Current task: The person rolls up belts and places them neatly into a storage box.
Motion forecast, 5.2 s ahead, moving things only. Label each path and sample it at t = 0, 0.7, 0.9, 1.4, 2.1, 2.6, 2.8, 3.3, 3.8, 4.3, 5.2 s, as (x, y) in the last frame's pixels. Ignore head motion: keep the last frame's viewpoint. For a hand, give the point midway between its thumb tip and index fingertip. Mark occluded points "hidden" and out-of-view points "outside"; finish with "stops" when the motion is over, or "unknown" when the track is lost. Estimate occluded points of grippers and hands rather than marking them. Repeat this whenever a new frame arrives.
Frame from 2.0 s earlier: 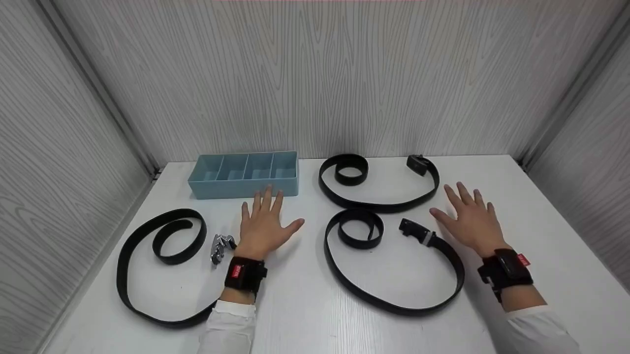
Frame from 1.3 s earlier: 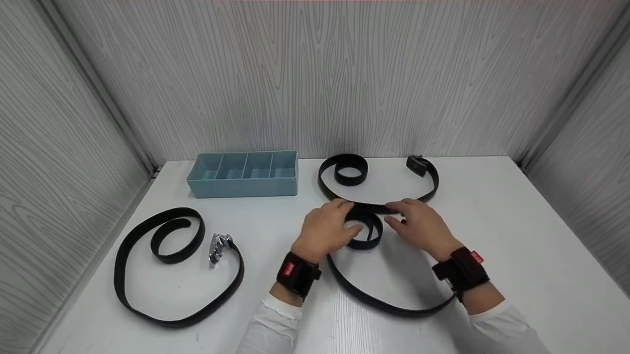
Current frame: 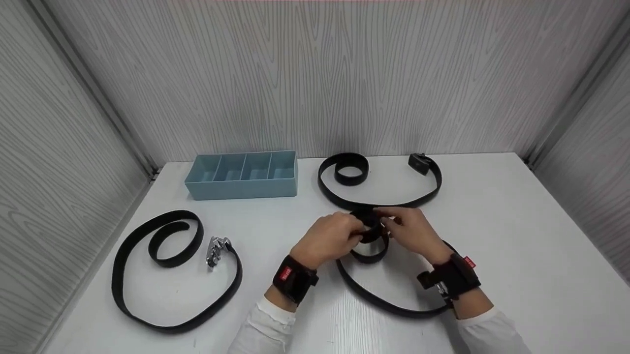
left hand: (357, 232) (348, 221) (347, 217) (360, 214) (367, 225) (359, 221) (360, 215) (354, 223) (354, 215) (352, 224) (354, 216)
right hand: (373, 210) (363, 220) (362, 217) (368, 209) (367, 219) (365, 214) (368, 209) (361, 218) (366, 210) (360, 222) (364, 213)

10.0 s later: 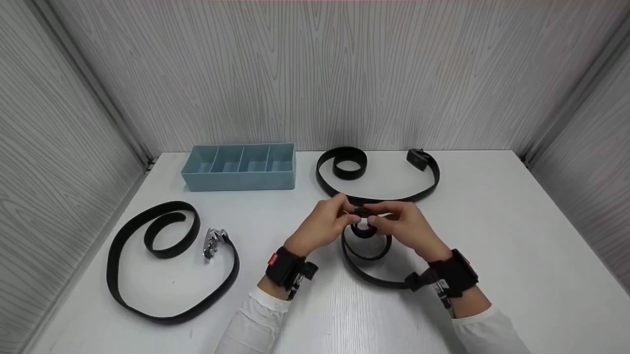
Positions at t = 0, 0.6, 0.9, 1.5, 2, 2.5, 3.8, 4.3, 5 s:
black belt with dark buckle: (377, 246) (377, 243) (376, 245) (376, 242) (376, 244) (373, 243) (371, 241) (370, 238) (369, 233)

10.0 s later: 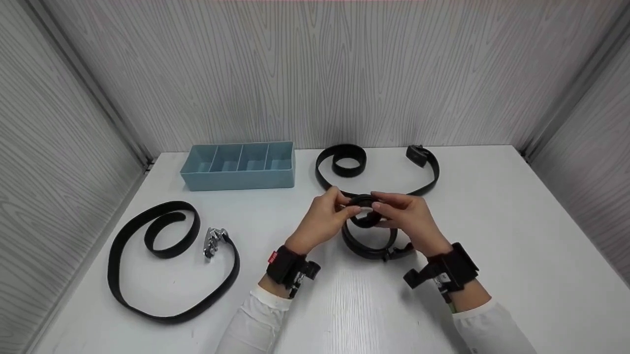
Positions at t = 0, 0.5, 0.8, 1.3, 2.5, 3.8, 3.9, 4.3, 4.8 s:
black belt with dark buckle: (369, 227) (371, 232) (370, 230) (369, 235) (370, 235) (368, 238) stops

